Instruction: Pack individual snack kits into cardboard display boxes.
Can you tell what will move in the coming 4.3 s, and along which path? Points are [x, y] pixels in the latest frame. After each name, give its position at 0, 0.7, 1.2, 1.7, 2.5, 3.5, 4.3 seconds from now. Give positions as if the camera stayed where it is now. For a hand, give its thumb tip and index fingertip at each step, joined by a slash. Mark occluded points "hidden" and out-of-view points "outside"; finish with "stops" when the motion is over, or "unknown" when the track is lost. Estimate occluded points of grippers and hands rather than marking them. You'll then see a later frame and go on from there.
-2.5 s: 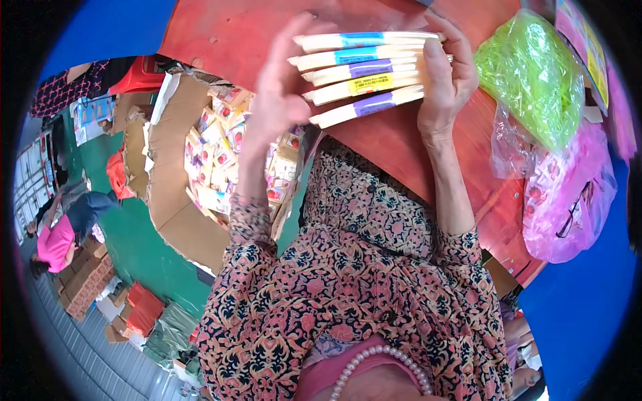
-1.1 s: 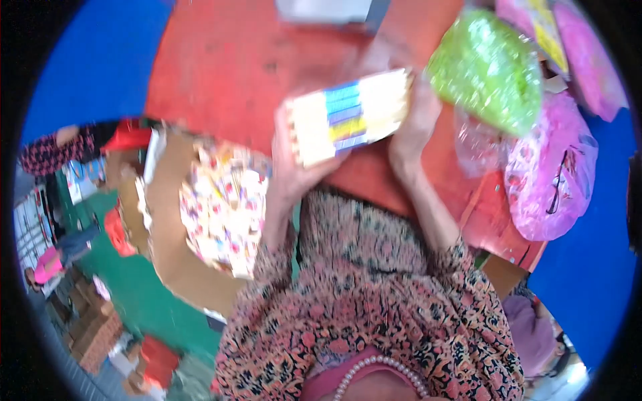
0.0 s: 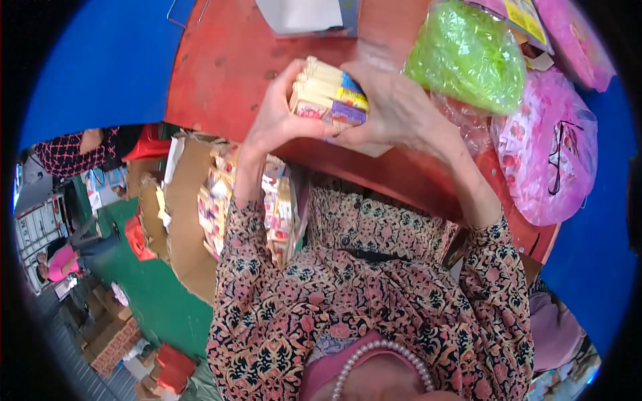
stack of snack kits with blue, purple and yellow bands: [333, 100] [337, 106] [340, 63] [357, 49] [349, 19] [346, 19] [351, 19]
white and blue cardboard display box: [309, 16] [309, 16] outside outside [354, 17] [354, 24] [344, 36]
left hand: [338, 128]/[328, 74] [261, 44]/[241, 15] [298, 17]/outside [308, 60]/[282, 20] [321, 80]/[302, 38] [313, 70]/[303, 36] [308, 58]/[292, 33]
right hand: [348, 133]/[348, 84] [348, 127]/[358, 88] [364, 54]/[335, 46] [399, 23]/[372, 15] outside/[349, 5] [333, 42]/[327, 36] [345, 56]/[345, 42]

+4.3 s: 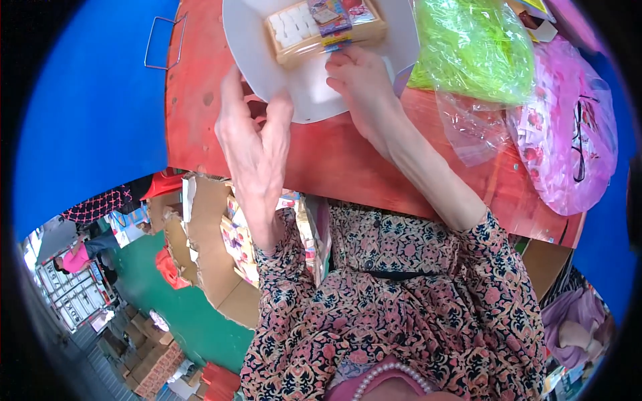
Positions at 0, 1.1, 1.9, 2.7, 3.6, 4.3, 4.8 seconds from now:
left hand: [282, 92]/[259, 65] [319, 36]/[320, 12] [324, 31]/[317, 12] [331, 40]/[328, 12] [324, 31]/[322, 9] [326, 30]/[318, 21] [324, 42]/[327, 14]
right hand: [328, 70]/[326, 53] [326, 95]/[322, 72] [330, 96]/[325, 74] [330, 99]/[325, 74] [332, 100]/[324, 76] stops

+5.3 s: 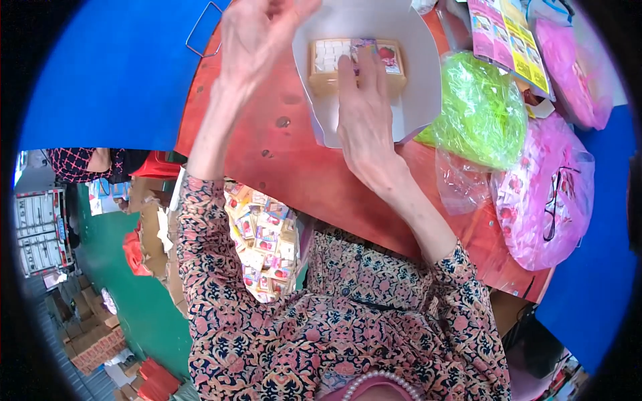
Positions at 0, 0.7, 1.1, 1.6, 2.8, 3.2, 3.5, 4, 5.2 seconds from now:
stack of snack kits with blue, purple and yellow bands: [356, 64] [384, 71] hidden hidden hidden hidden hidden hidden hidden
white and blue cardboard display box: [366, 75] [386, 91] [375, 97] [368, 131] stops
purple-banded snack kit: hidden hidden hidden hidden [252, 237] [300, 224] [336, 212] [345, 188] [343, 181]
purple-banded snack kit: hidden hidden hidden hidden [278, 244] [336, 214] [374, 212] [402, 207] [390, 217]
left hand: [323, 2]/outside [307, 23]/[300, 4] [188, 197]/[192, 192] [236, 245]/[211, 228] [259, 254]/[251, 235] [307, 252]/[312, 247] [330, 239]/[338, 232] [335, 205]/[348, 193] [357, 227]/[359, 201]
right hand: [355, 97]/[348, 61] [353, 87]/[341, 56] [352, 101]/[347, 76] [325, 199]/[308, 176] [277, 187]/[261, 203] [330, 216]/[318, 205] [375, 199]/[362, 187] [427, 185]/[415, 176] [403, 178]/[393, 166]

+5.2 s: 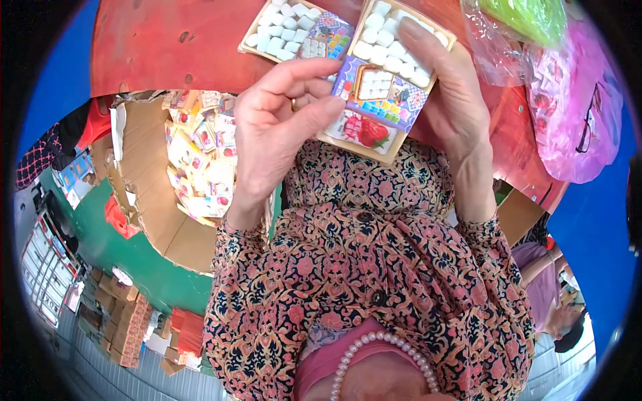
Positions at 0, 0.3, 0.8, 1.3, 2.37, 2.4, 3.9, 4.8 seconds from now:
purple-banded snack kit: [299, 35] [299, 35] [313, 70] [326, 102] hidden hidden hidden [332, 67]
purple-banded snack kit: [386, 82] [332, 66] [304, 49] [331, 49] [296, 70] [296, 71] [305, 58] [372, 42]
bunch of yellow- and pink-banded snack kits: hidden hidden hidden hidden [188, 153] [189, 154] [210, 163] [233, 106]
pink-banded snack kit: hidden hidden hidden hidden hidden hidden [214, 135] [265, 55]
left hand: [334, 104]/[332, 63] [304, 105]/[288, 72] [303, 88]/[297, 71] [318, 83]/[315, 76] [190, 153]/[178, 156] [193, 155]/[184, 154] [200, 173]/[200, 158] [204, 123]/[224, 87]
right hand: [404, 21]/[380, 10] [370, 73]/[360, 48] [343, 41]/[345, 25] [345, 67]/[362, 27] [307, 92]/[310, 48] [308, 93]/[310, 49] [320, 77]/[325, 40] [389, 60]/[381, 34]

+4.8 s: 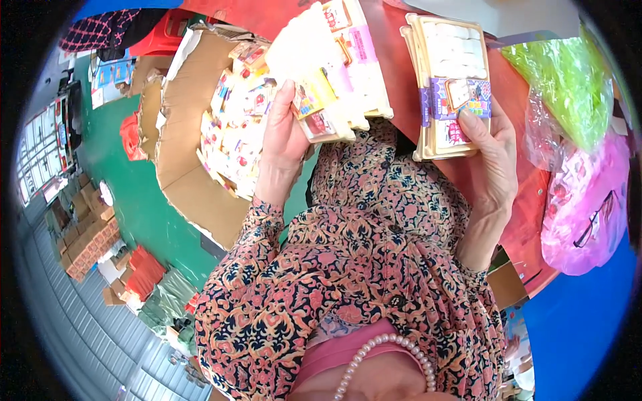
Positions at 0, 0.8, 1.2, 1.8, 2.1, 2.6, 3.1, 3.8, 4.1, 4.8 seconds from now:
purple-banded snack kit: [418, 92] [415, 66] [412, 51] [412, 51] [412, 51] [412, 51] [412, 51] [412, 51] [412, 51] [435, 38]
purple-banded snack kit: [453, 88] [466, 54] stops
bunch of yellow- and pink-banded snack kits: [311, 82] [318, 103] [341, 110] [363, 105] [366, 105] [360, 108] [375, 121] [366, 113] [362, 111] [376, 108]
pink-banded snack kit: [359, 55] [377, 85] [395, 89] [429, 81] [448, 86] [498, 140] [453, 124] [458, 97] [436, 106] [429, 93]
left hand: [279, 84]/[310, 63] [295, 100]/[315, 83] [318, 106]/[340, 91] [339, 103]/[362, 85] [331, 105]/[355, 86] [326, 102]/[366, 72] [348, 127]/[364, 86] [342, 125]/[348, 82] [343, 122]/[343, 83] [367, 104]/[372, 80]
right hand: [463, 108]/[461, 85] [477, 111]/[507, 86] [408, 113]/[426, 98] [446, 94]/[447, 87] [475, 100]/[472, 89] [523, 107]/[515, 88] [451, 60]/[459, 47] [476, 97]/[482, 82] [457, 104]/[461, 88] [441, 101]/[465, 74]

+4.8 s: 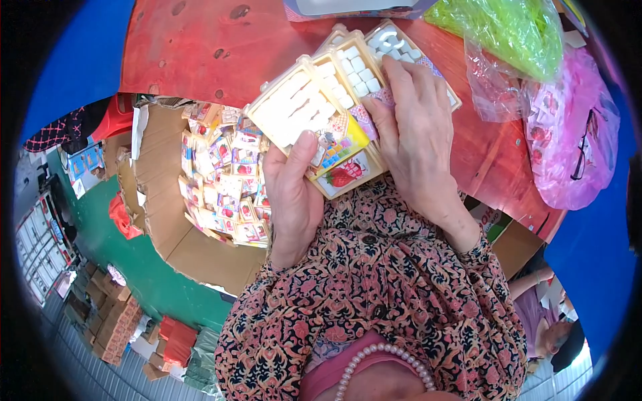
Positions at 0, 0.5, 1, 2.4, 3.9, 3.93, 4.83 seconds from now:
purple-banded snack kit: [341, 40] [355, 100] [344, 92] [402, 79] [411, 95] [409, 92] [398, 85]
purple-banded snack kit: [411, 60] [411, 60] [411, 60] [407, 63] [410, 81] [408, 78] [400, 70]
bunch of yellow- and pink-banded snack kits: [316, 130] [306, 117] [300, 122] [374, 112] [396, 132] [395, 129] [391, 122]
pink-banded snack kit: [361, 95] [334, 110] [324, 105] [389, 95] [402, 109] [401, 106] [396, 100]
left hand: [304, 132]/[304, 104] [266, 129]/[292, 97] [283, 123]/[318, 83] [360, 109]/[332, 61] [385, 150]/[341, 51] [384, 150]/[341, 51] [379, 138]/[334, 56]
right hand: [377, 97]/[389, 61] [346, 133]/[373, 64] [354, 137]/[354, 89] [405, 132]/[430, 38] [505, 95]/[453, 64] [504, 93]/[454, 62] [428, 156]/[464, 35]

